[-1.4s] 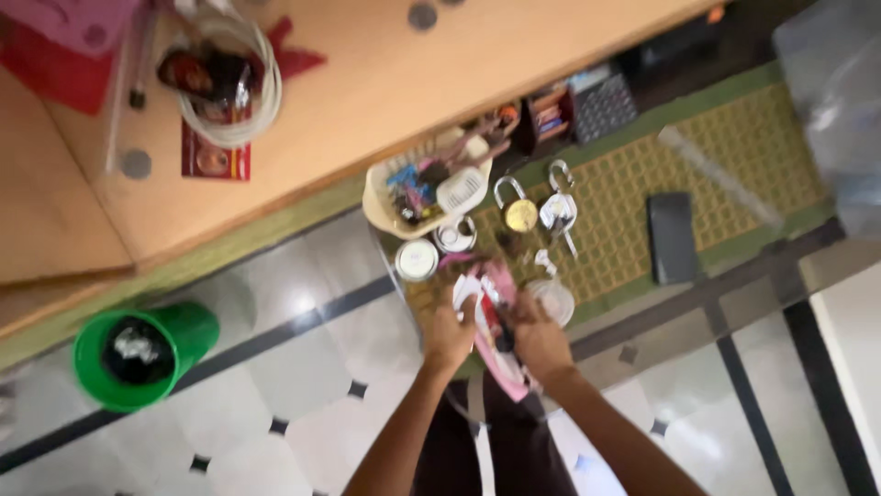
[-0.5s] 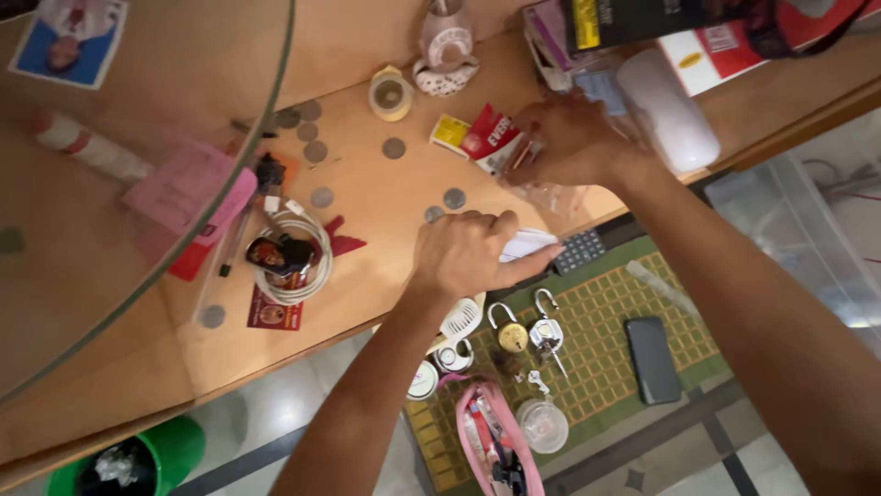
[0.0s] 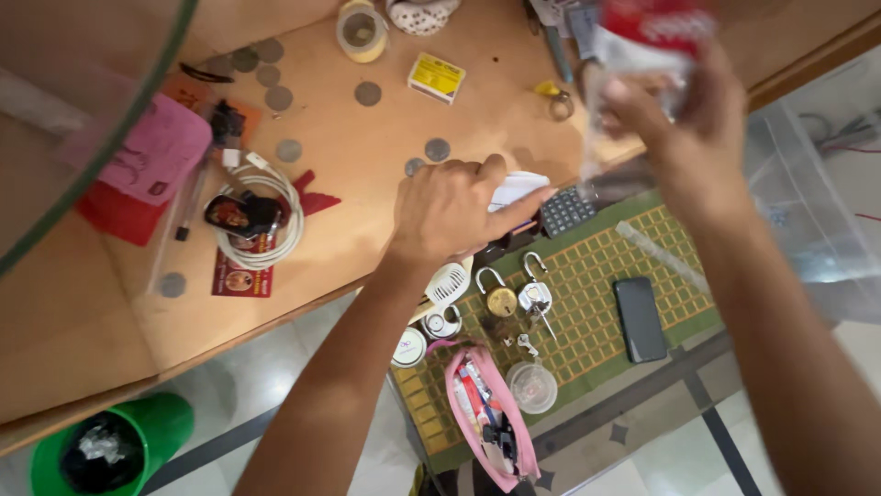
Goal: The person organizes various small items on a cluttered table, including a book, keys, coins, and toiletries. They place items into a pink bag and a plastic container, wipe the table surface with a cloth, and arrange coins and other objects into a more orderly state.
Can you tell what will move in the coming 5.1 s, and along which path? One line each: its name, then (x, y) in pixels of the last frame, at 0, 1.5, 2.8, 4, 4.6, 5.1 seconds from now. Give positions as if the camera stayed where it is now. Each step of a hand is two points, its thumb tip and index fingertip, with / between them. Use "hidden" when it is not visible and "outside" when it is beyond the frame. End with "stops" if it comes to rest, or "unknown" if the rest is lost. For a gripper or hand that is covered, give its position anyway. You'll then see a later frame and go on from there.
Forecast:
bunch of white paper packets: (516, 190) (513, 181) stops
red battery pack: (640, 76) (561, 256) (546, 236) (544, 226) (543, 228) (533, 245)
left hand: (543, 194)/(489, 182) (538, 182)/(485, 180) (535, 172)/(483, 178) stops
right hand: (606, 95)/(633, 45) (569, 268)/(576, 237) (548, 234)/(548, 215) (563, 219)/(562, 205) (563, 211)/(558, 204) (539, 216)/(537, 209)

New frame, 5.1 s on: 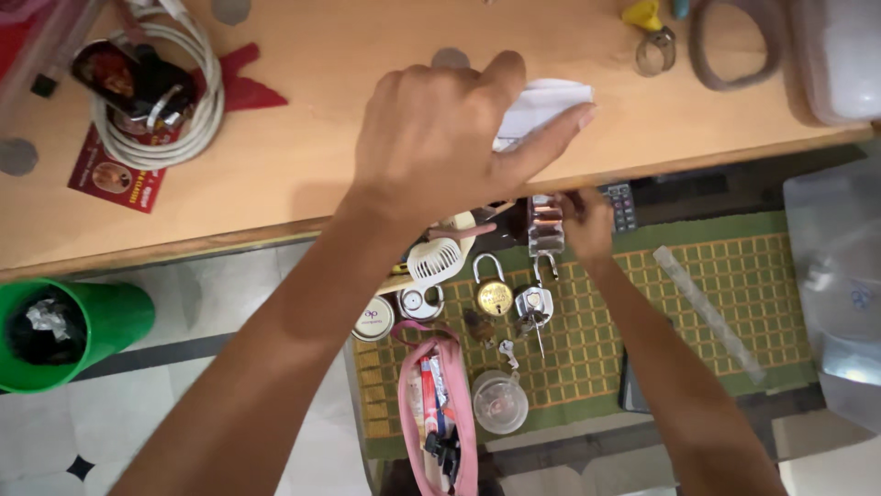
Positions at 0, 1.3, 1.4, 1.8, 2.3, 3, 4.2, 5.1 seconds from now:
bunch of white paper packets: (544, 107) (545, 116) (542, 111) (536, 100) (548, 108) (541, 108) (571, 121) (565, 122)
red battery pack: (546, 225) (555, 200) stops
metal ring with yellow piece: (651, 37) (651, 37) (651, 37) outside (581, 165) (610, 249) (554, 305) hidden
left hand: (578, 113)/(503, 90) (566, 171)/(498, 97) (556, 174)/(497, 91) (560, 155)/(490, 90) (553, 164)/(508, 85) (570, 160)/(496, 95) (569, 177)/(523, 96) (565, 173)/(523, 93)
right hand: (563, 192)/(563, 183) (691, 44)/outside (659, 20)/outside outside (586, 165)/(645, 121) (616, 262)/(654, 269) (575, 313)/(555, 286) (403, 233)/(412, 215)

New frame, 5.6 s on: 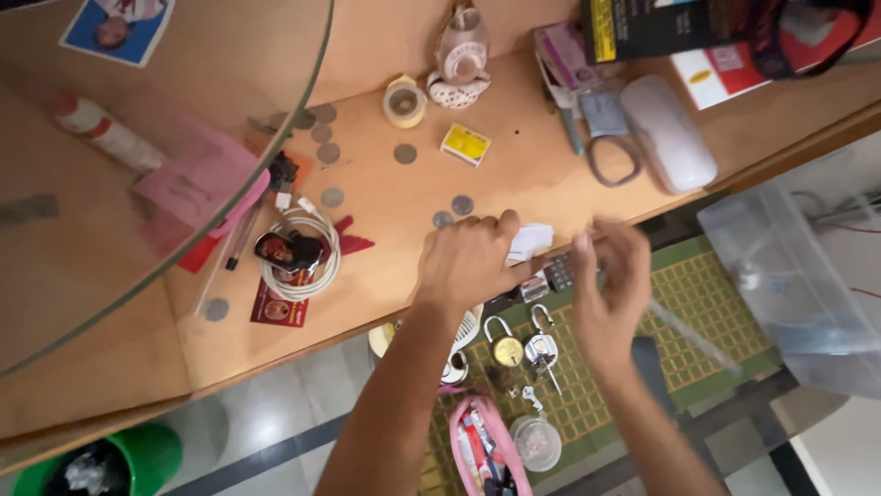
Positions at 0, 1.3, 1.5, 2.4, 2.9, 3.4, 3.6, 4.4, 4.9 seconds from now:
bunch of white paper packets: (530, 242) (521, 232) (526, 237) (500, 370) (511, 369) (476, 256) (481, 253) (483, 244) (484, 240)
teal pen: (571, 130) (593, 289) (559, 260) hidden hidden hidden hidden hidden hidden
pink and cream card: (564, 55) (564, 55) (564, 55) (564, 55) (564, 55) (564, 55) (565, 82) (530, 205) (530, 205)
card of black hairpins: hidden (558, 100) (558, 100) (558, 100) (558, 100) (558, 100) (558, 100) (558, 100) (580, 96)
left hand: (542, 266)/(502, 233) (535, 259)/(492, 226) (538, 264)/(495, 232) (503, 380)/(482, 353) (512, 378)/(489, 350) (494, 267)/(455, 245) (492, 261)/(455, 247) (493, 251)/(454, 240) (495, 248)/(459, 213)
right hand: (568, 246)/(591, 228) (548, 294)/(550, 282) (525, 264)/(524, 255) (548, 265)/(550, 245) (592, 266)/(594, 259) (604, 223)/(624, 207) (589, 120)/(593, 95) (572, 148)/(583, 132) (633, 104)/(631, 97)

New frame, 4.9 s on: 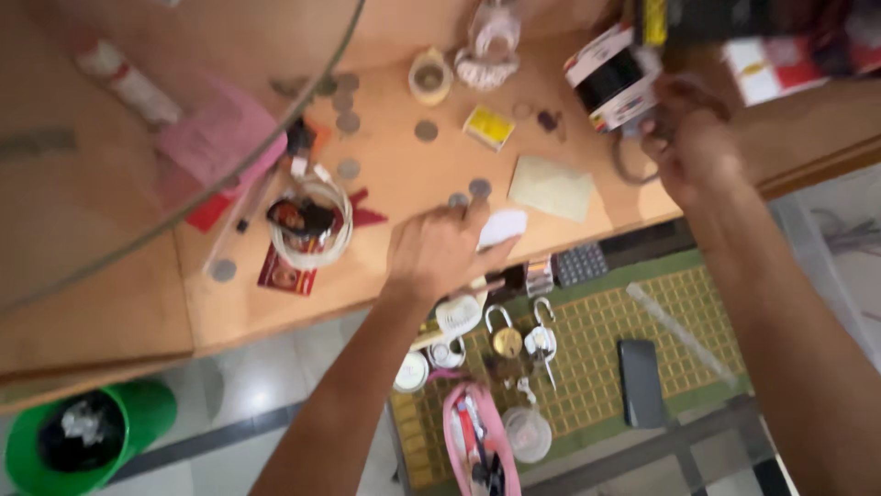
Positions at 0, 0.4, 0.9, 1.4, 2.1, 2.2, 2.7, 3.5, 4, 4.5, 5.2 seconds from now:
bunch of white paper packets: (502, 227) (496, 210) (540, 359) (466, 424) (511, 225) (513, 221) (510, 208) (515, 200) (503, 201) (500, 203) (454, 230)
card of black hairpins: (611, 79) (517, 392) (458, 438) (461, 447) stops
pink zip pouch: (479, 441) (479, 441) (466, 460) outside (473, 461) stops
left hand: (513, 237)/(478, 198) (505, 225)/(473, 190) (518, 341)/(498, 310) (488, 419)/(458, 409) (522, 230)/(481, 202) (523, 228)/(484, 208) (515, 218)/(479, 207) (529, 208)/(488, 196) (515, 212)/(474, 201) (509, 215)/(470, 200) (463, 243)/(422, 226)
right hand: (667, 90)/(665, 83) (563, 399)/(553, 390) (480, 451)/(479, 427) (512, 444)/(504, 421) (610, 96)/(611, 76) (604, 96)/(606, 75) (555, 305)/(545, 296) (605, 213)/(612, 206) (570, 111)/(582, 91) (559, 121)/(571, 120) (362, 124)/(359, 109)

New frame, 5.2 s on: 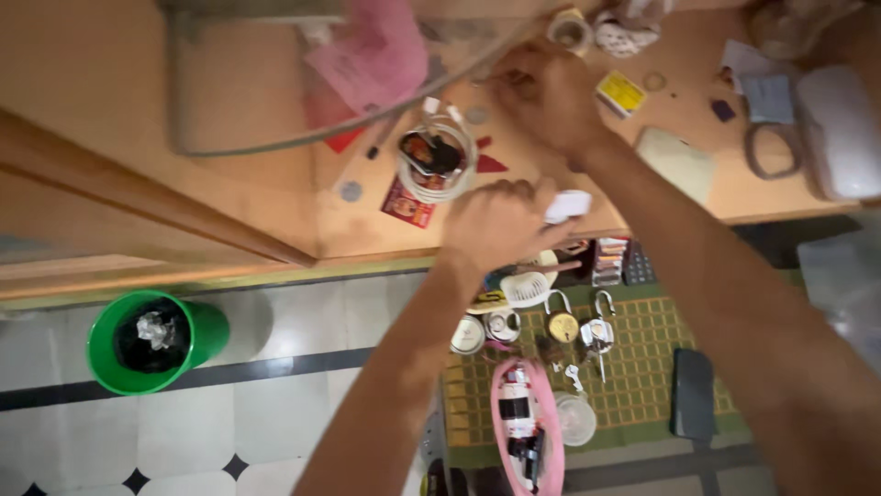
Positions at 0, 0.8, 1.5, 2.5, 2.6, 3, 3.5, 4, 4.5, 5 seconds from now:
bunch of white paper packets: (566, 207) (571, 204) (578, 222) (456, 298) (457, 300) (454, 313) (450, 292) (392, 221) (409, 186) (400, 168)
left hand: (572, 221)/(534, 197) (572, 215)/(531, 200) (577, 237)/(541, 216) (466, 306)/(465, 280) (452, 320)/(463, 290) (456, 334)/(458, 308) (447, 310)/(458, 295) (413, 230)/(396, 204) (410, 199)/(391, 146) (388, 190)/(384, 128)
right hand: (497, 87)/(498, 73) (579, 88)/(564, 74) (509, 9)/(513, 22) (499, 289)/(488, 279) (493, 303)/(485, 291) (499, 314)/(488, 308) (487, 293)/(494, 291) (573, 182)/(547, 183) (584, 221)/(573, 239) (546, 434)/(539, 428)

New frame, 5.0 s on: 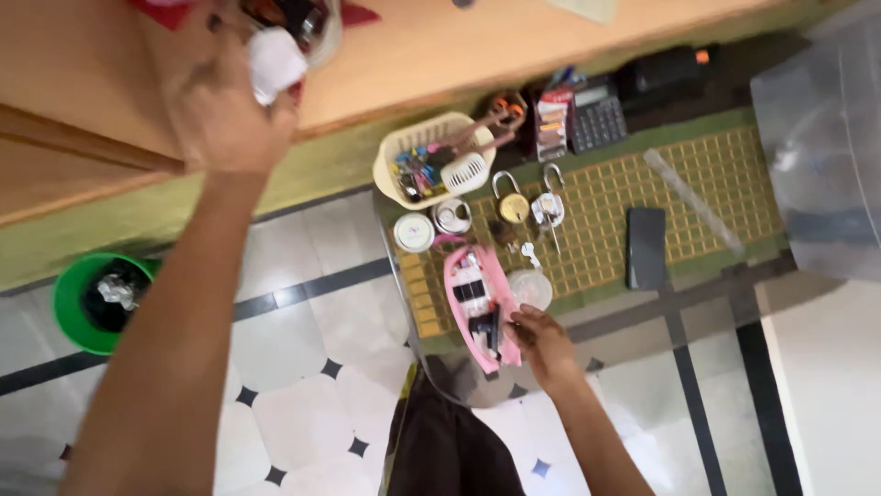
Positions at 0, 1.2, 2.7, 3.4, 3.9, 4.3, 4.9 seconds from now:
bunch of white paper packets: (275, 62) (555, 355) (516, 287) (468, 410) (520, 472) (613, 345) (579, 247)
left hand: (275, 93)/(234, 13) (566, 359)/(553, 339) (507, 306)/(499, 278) (445, 392)/(450, 388) (505, 442)/(497, 439) (571, 411)/(550, 365) (487, 323)/(479, 313)
right hand: (523, 312)/(517, 308) (539, 262)/(538, 263) (525, 313)/(530, 277) (476, 419)/(479, 367) (531, 485)/(525, 425) (623, 359)/(615, 328) (580, 253)/(605, 235)

